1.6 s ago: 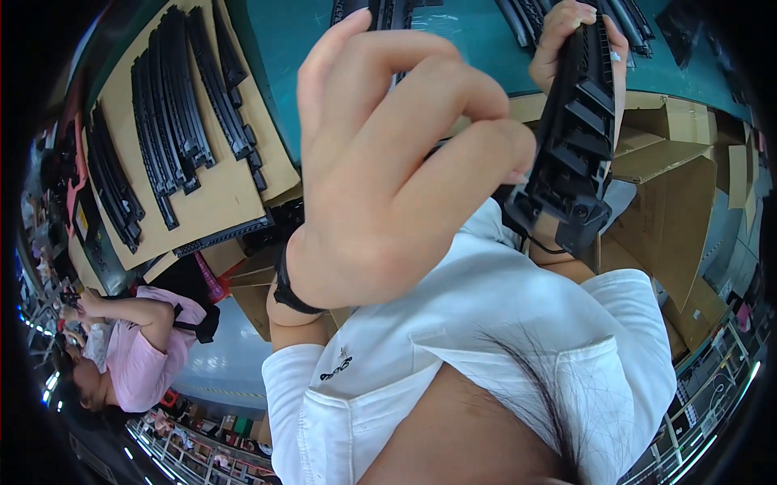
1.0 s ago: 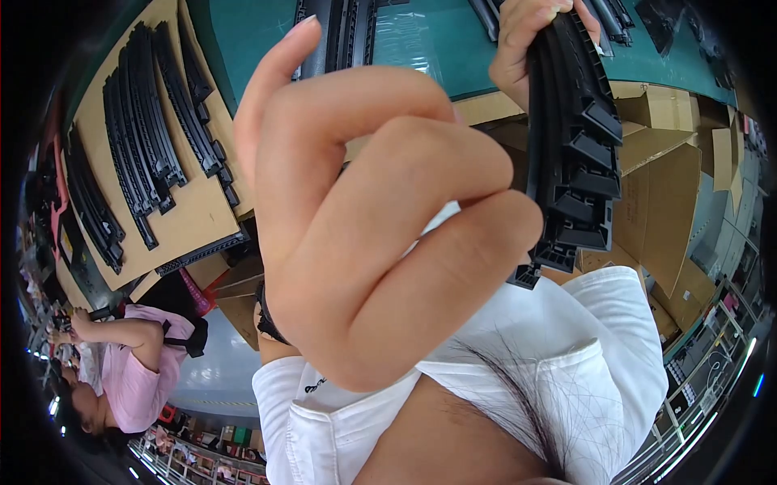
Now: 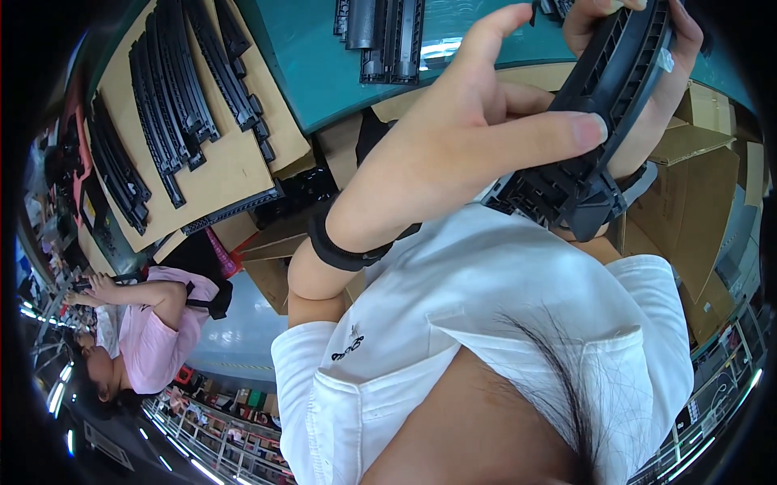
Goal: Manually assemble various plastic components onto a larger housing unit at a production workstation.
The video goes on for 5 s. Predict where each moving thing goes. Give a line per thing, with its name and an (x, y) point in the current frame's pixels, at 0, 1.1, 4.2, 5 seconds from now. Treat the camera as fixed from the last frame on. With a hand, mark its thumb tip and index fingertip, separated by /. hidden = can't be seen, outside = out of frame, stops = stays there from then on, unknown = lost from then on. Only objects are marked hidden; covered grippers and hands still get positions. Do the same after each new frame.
bundle of black plastic trim strips: (607, 91) (581, 86) (600, 85) (604, 86)
left hand: (551, 33)/(547, 12) (470, 101)/(477, 79) (493, 148)/(494, 131) (495, 154)/(500, 139)

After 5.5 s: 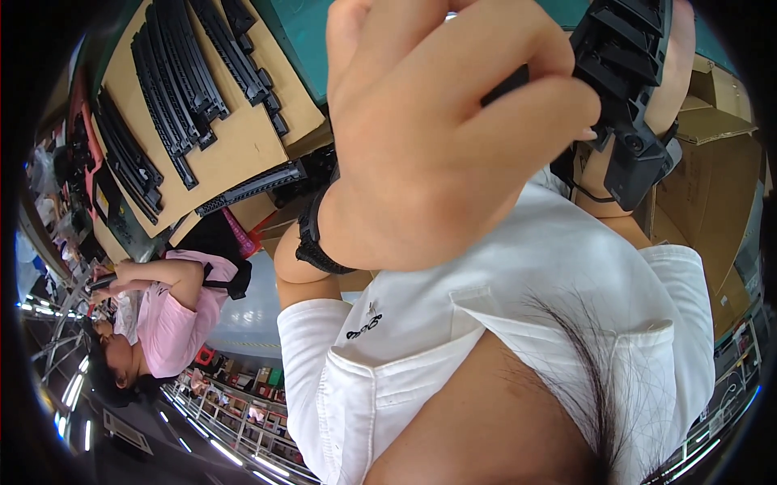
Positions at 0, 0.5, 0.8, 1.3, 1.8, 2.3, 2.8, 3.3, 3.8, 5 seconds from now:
bundle of black plastic trim strips: (622, 42) (581, 8) (578, 2) (634, 15) (643, 31) (626, 24) (617, 24) (609, 14) (619, 12) (620, 76)
single black plastic trim strip: (249, 189) (249, 189) (249, 189) (249, 189) (249, 189) (249, 189) (249, 189) (246, 198) (196, 234) hidden
left hand: (512, 123)/(516, 105) (523, 113)/(526, 83) (548, 104)/(505, 12) (543, 67)/(515, 6) (465, 16)/(458, 15) (465, 13)/(460, 11) (480, 16)/(473, 10) (258, 189)/(239, 211) (230, 221)/(184, 243) (467, 125)/(481, 113)

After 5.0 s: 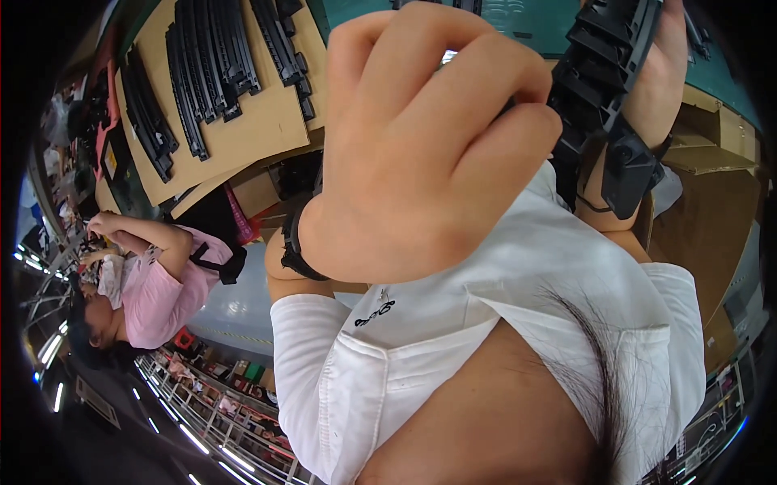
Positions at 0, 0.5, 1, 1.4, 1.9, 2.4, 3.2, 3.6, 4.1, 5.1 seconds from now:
bundle of black plastic trim strips: (605, 55) (605, 93) (597, 95) (607, 69) (591, 2) outside (166, 91) stops
left hand: (481, 124)/(496, 110) (503, 133)/(525, 127) (504, 138)/(533, 129) (512, 122)/(528, 102) (509, 84)/(474, 20) (412, 59)/(406, 39) outside (433, 0)/outside (434, 2)/outside (508, 13)/(513, 38)

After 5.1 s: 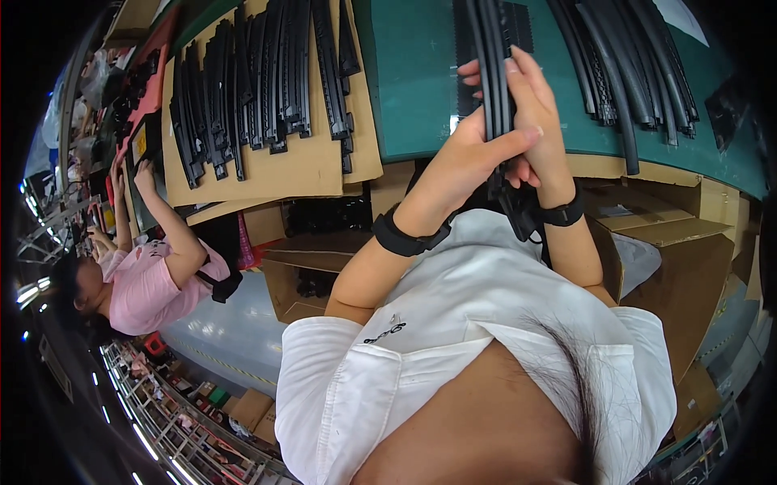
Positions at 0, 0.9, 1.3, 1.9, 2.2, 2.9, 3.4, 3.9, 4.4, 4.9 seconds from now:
bundle of black plastic trim strips: (495, 85) (379, 106) (449, 129) (442, 86) (467, 93) (481, 100) (451, 101) (435, 107) (441, 116) (449, 123)
few curved black plastic strips: (613, 75) (613, 75) (613, 75) (613, 75) (610, 42) (524, 37) (522, 55) (479, 113) (488, 138) (480, 137)
left hand: (525, 114)/(524, 133) (385, 138)/(419, 134) (409, 162)/(449, 175) (462, 167)/(476, 151) (478, 163)/(492, 143) (498, 116)/(513, 126) (455, 113)/(480, 121) (402, 138)/(446, 144) (404, 142)/(443, 158) (408, 145)/(454, 164)
right hand: (510, 56)/(494, 40) (506, 67)/(498, 46) (515, 98)/(503, 86) (610, 93)/(640, 76) (602, 73)/(623, 64) (516, 48)/(500, 45) (530, 79)/(516, 76) (567, 109)/(554, 97) (572, 112)/(558, 103) (563, 89)/(546, 83)

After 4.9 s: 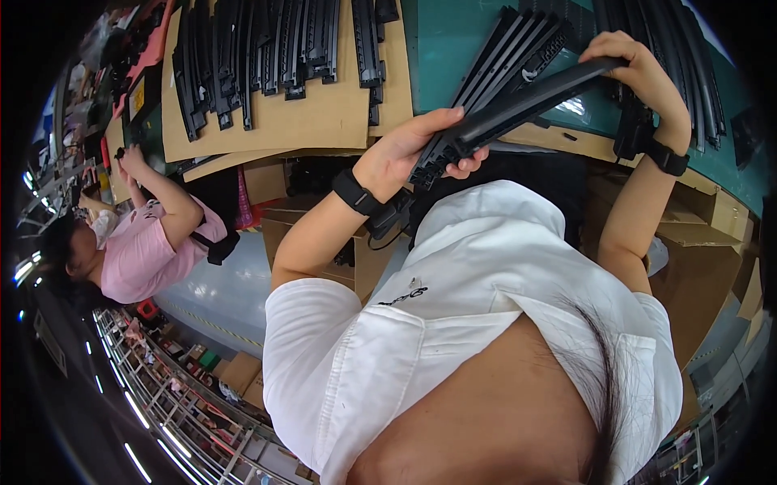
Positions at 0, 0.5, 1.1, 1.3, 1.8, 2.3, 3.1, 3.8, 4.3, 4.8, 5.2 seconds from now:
bundle of black plastic trim strips: (492, 82) (504, 93) (530, 91) (523, 90) (518, 93) (543, 110) (534, 100) (610, 131) (632, 154) (620, 143) (625, 144)
few curved black plastic strips: (534, 99) (547, 38) (613, 76) (601, 86) hidden hidden hidden hidden hidden hidden hidden
left hand: (446, 99)/(492, 126) (464, 100)/(518, 123) (526, 143)/(534, 141) (545, 149)/(540, 130) (551, 124)/(545, 111) (558, 120)/(562, 138) (559, 121)/(558, 130) (596, 144)/(619, 180) (550, 130)/(553, 120) (540, 112)/(544, 104) (537, 106)/(537, 100)
right hand: (603, 72)/(587, 63) (633, 36)/(625, 16) (575, 101)/(566, 109) (568, 87)/(557, 77) (561, 53)/(537, 31) (558, 38)/(536, 15) (545, 32)/(543, 8) (663, 93)/(627, 42) (693, 129)/(666, 83) (663, 101)/(639, 74) (670, 102)/(649, 78)

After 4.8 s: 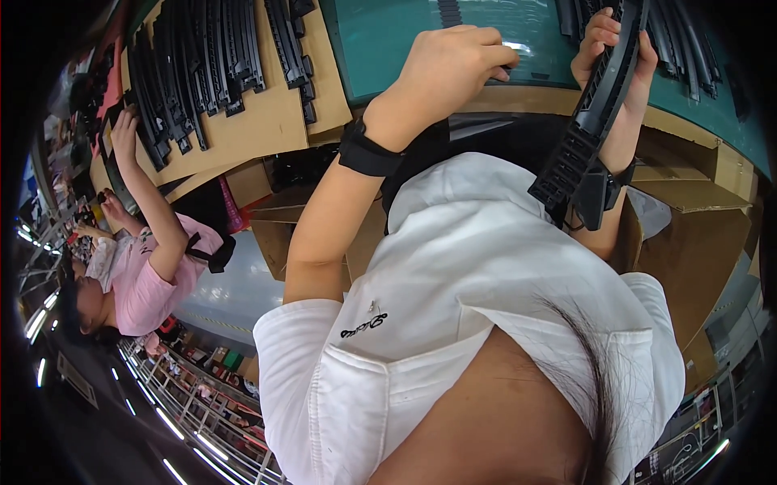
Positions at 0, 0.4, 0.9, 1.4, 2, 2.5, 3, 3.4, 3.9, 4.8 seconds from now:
bundle of black plastic trim strips: (601, 97) (608, 98) (616, 102) (620, 112) (625, 117) (630, 114) (631, 107) (639, 110) (636, 114) (633, 117)
left hand: (502, 71)/(505, 62) (497, 65)/(495, 58) (560, 88)/(560, 85) (579, 100)/(574, 91) (587, 105)/(578, 96) (593, 102)/(564, 84) (535, 72)/(529, 59) (502, 72)/(498, 70) (510, 60)/(502, 61) (586, 108)/(582, 98)
right hand: (649, 44)/(614, 14) (657, 46)/(627, 18) (686, 67)/(653, 28) (704, 82)/(678, 47) (713, 95)/(689, 58) (717, 110)/(689, 57) (711, 109)/(690, 60) (716, 115)/(700, 69) (724, 120)/(704, 71) (729, 122)/(708, 76)

